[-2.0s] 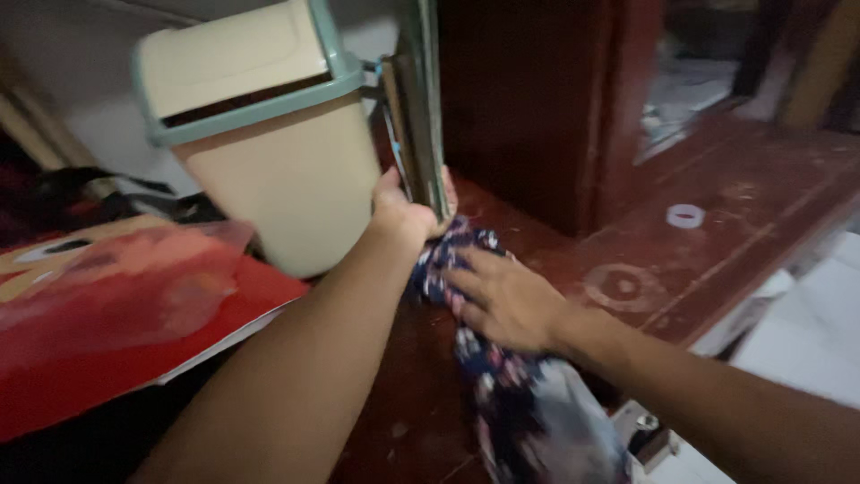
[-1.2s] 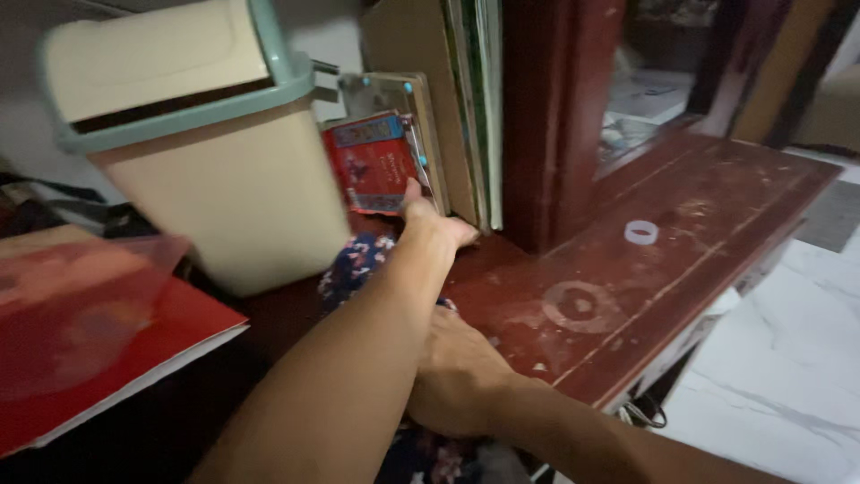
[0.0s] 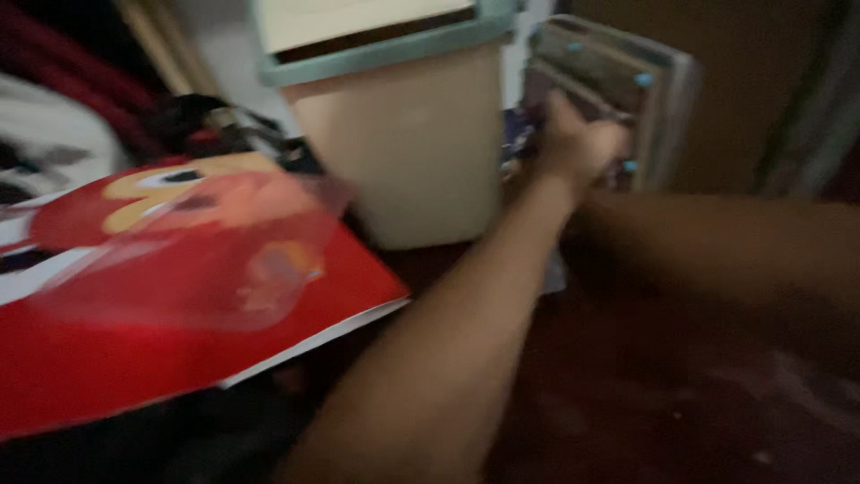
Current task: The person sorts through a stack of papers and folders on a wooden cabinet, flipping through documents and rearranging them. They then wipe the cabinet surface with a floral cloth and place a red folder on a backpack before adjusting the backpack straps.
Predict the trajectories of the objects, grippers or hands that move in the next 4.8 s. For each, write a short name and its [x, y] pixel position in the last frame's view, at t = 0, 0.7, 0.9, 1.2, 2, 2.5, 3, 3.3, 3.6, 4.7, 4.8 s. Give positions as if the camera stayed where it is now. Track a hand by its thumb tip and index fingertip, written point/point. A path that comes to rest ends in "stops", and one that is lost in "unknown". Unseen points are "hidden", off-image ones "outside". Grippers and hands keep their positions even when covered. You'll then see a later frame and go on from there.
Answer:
navy floral cloth: [517, 141] [554, 384] [568, 389] [563, 398] [588, 444] [551, 459] [651, 401] [629, 454] [582, 427] [588, 444] [590, 442]
cream swing-lid bin: [396, 114] [396, 114] [396, 114] [397, 105] [482, 98] [481, 96] [474, 97] stops
bunch of small books: [605, 108] [587, 117] [618, 153] stops
red cartoon mascot cardboard: [181, 289] [181, 289] [181, 289] [181, 289] [181, 289] [181, 289] [181, 289] outside outside [302, 259] [317, 264]
translucent plastic lid: [202, 255] [202, 255] [202, 255] [202, 255] [202, 255] [202, 255] [202, 255] [202, 255] [202, 255] [358, 169] [338, 198]
left hand: [612, 133]/[556, 88] [596, 129]/[573, 74] [456, 101]/[450, 71] [388, 69]/[234, 96] [460, 83]/[398, 66] [471, 104]/[450, 88] [478, 247]/[480, 236] [413, 430]/[418, 375] [354, 380]/[340, 320] [328, 150]/[303, 130] [281, 141]/[272, 126]
right hand: [528, 212]/[526, 201] [548, 317]/[555, 288] [543, 319]/[555, 282] [545, 314]/[556, 273] [556, 387]/[579, 329] [543, 429]/[504, 371] [535, 336]/[546, 278] [510, 361]/[495, 316] [478, 370]/[471, 315] [486, 414]/[479, 346] [487, 414]/[483, 345]

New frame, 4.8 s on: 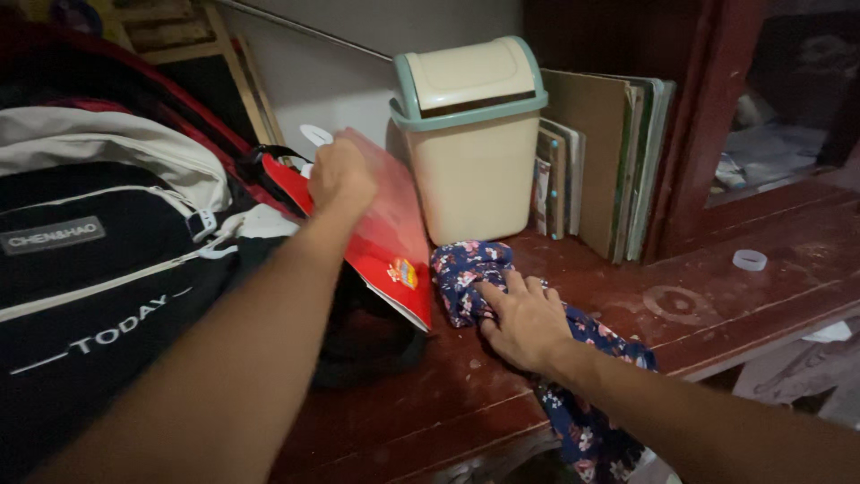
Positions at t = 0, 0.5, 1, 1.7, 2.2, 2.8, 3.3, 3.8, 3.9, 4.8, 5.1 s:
navy floral cloth: [551, 336] [547, 335] [528, 351] [382, 434] [469, 447] [434, 451] [472, 451] [494, 350] [480, 314] [459, 321] [548, 369]
red cartoon mascot cardboard: [370, 242] [382, 244] [264, 162] [322, 225] [300, 230] [299, 225] [289, 226] [271, 206] [270, 204] [280, 204] [281, 214]
translucent plastic lid: [383, 202] [392, 239] [254, 155] [251, 237] [233, 256] [161, 265] [137, 275] [174, 238] [187, 226] [199, 233] [194, 257]
left hand: [355, 161]/[347, 154] [392, 226]/[344, 200] [223, 153]/[217, 163] [319, 239]/[310, 204] [336, 304]/[330, 243] [248, 301]/[239, 238] [314, 284]/[263, 250] [282, 238]/[256, 246] [277, 230]/[254, 239] [313, 256]/[287, 252] [289, 292]/[278, 263]
right hand: [487, 325]/[482, 286] [458, 335]/[448, 280] [465, 302]/[456, 270] [369, 414]/[339, 383] [461, 344]/[444, 310] [460, 340]/[442, 326] [432, 385]/[411, 349] [427, 303]/[419, 287] [414, 306]/[404, 283] [403, 278]/[407, 273] [484, 324]/[460, 295]

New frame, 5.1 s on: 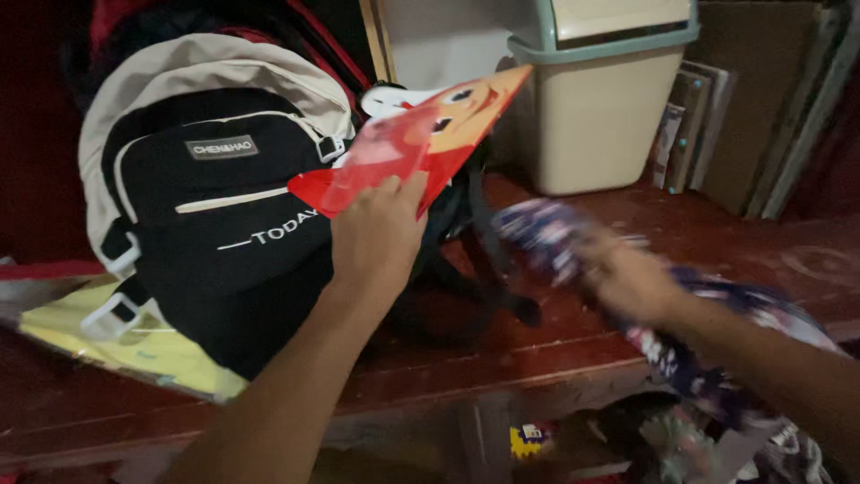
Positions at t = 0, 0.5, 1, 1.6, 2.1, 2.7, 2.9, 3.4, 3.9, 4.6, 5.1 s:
navy floral cloth: [665, 316] [560, 387] [560, 387] [609, 362] [698, 398] [779, 334] stops
red cartoon mascot cardboard: [410, 145] [458, 201] [357, 200] [233, 226] [359, 231] [496, 268] [519, 278] [508, 292] [459, 323] outside outside
translucent plastic lid: [383, 159] [465, 206] [375, 220] [290, 238] [440, 260] [610, 286] [599, 311] [599, 333] [556, 386] outside outside
small white plastic ring: outside outside outside outside outside outside [848, 237] [813, 240] [651, 235] outside outside
left hand: [424, 214]/[417, 186] [481, 318]/[490, 233] [282, 233]/[239, 209] [145, 276]/[95, 262] [302, 284]/[252, 257] [522, 311]/[465, 281] [536, 340]/[472, 314] [523, 350]/[513, 323] [486, 435]/[442, 373] outside outside
right hand: [590, 271]/[565, 242] [521, 209]/[512, 199] [449, 204]/[441, 211] [602, 310]/[593, 272] [726, 347]/[673, 310] outside outside [819, 250]/[806, 227] [678, 254]/[669, 231] outside/[68, 447] outside

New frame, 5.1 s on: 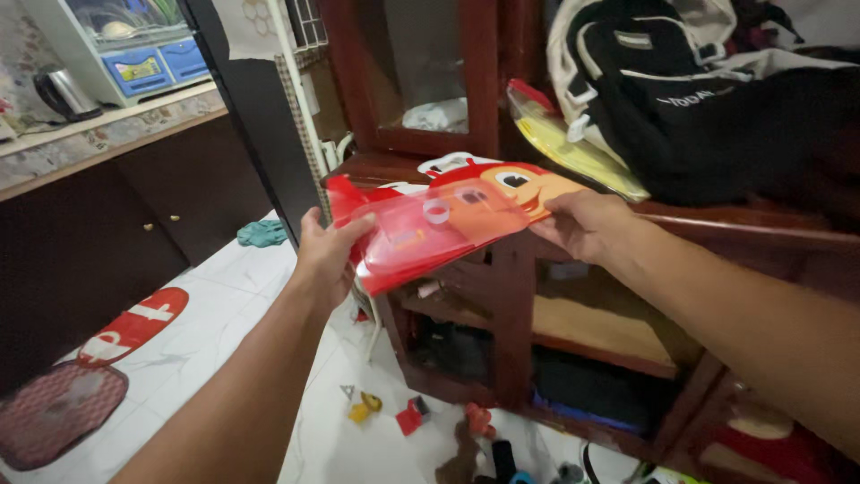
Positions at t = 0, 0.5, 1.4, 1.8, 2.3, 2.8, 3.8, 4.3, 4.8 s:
red cartoon mascot cardboard: [443, 218] [423, 197] [314, 186] [305, 184] [385, 207] [399, 186] stops
translucent plastic lid: [437, 226] [404, 201] [290, 190] [314, 183] [405, 191] [412, 171] stops
small white plastic ring: [437, 210] [406, 189] [285, 182] [321, 177] [406, 178] [419, 165] hidden hidden hidden
black and cream backpack: [685, 94] [685, 94] [685, 94] [685, 94] [685, 94] [685, 94] [685, 94] [708, 68] [741, 63]
left hand: [369, 222]/[323, 206] [357, 199]/[350, 190] [239, 187]/[248, 188] [300, 187]/[280, 193] [364, 206]/[373, 206] [464, 184]/[491, 188] [654, 111]/[602, 111] [688, 82]/[660, 49] [687, 63]/[697, 19]
right hand: [551, 202]/[541, 197] [494, 200]/[493, 192] [366, 174]/[362, 182] [353, 186]/[352, 198] [417, 186]/[415, 195] [483, 183]/[495, 184] [703, 175]/[713, 159] [847, 154]/outside outside/[830, 136]

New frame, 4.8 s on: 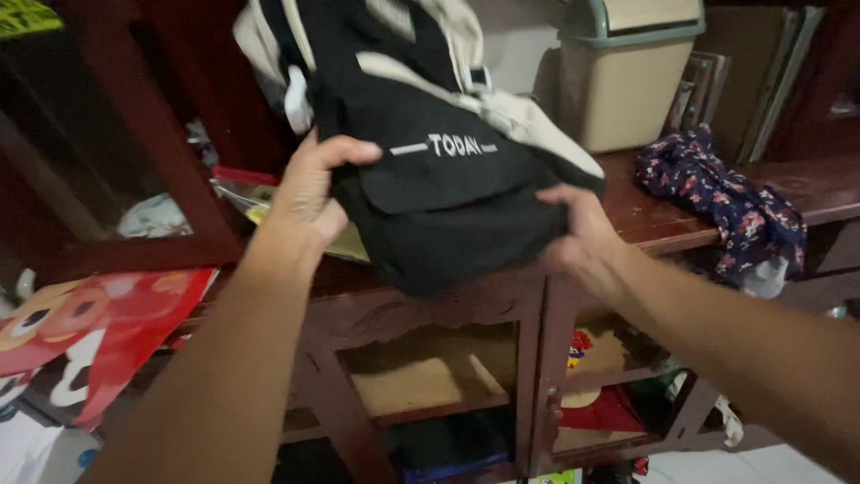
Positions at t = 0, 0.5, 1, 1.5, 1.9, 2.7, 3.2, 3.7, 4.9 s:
black and cream backpack: [430, 134] [440, 231] [461, 192] [505, 172] [514, 173] [593, 169] [797, 372] outside outside
red and black backpack: [393, 24] [393, 24] [393, 24] [315, 83] [327, 75] [290, 29] [199, 217] [239, 257] [453, 197]
left hand: [363, 150]/[365, 100] [374, 191]/[360, 170] [313, 101]/[326, 103] [312, 93]/[262, 105] [332, 51]/[315, 43] outside unknown
right hand: [542, 192]/[523, 185] [571, 228]/[646, 171] [538, 127]/[534, 125] [527, 114]/[528, 96] [530, 117]/[530, 99] [618, 83]/[616, 50] [747, 68]/outside [782, 351]/[735, 274] [859, 291]/[794, 233]

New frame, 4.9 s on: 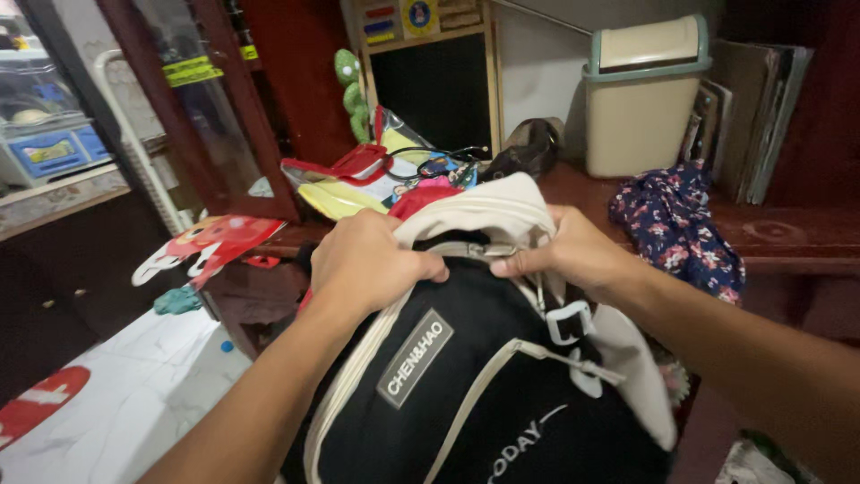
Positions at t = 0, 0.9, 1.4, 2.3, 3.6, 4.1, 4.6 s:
black and cream backpack: [477, 356] [841, 432] outside outside outside outside outside
red and black backpack: [417, 199] [824, 201] outside outside outside outside outside
left hand: [438, 275]/[412, 257] [829, 315]/[801, 260] outside outside outside outside outside
right hand: [501, 272]/[494, 236] outside/[849, 247] outside outside outside outside outside

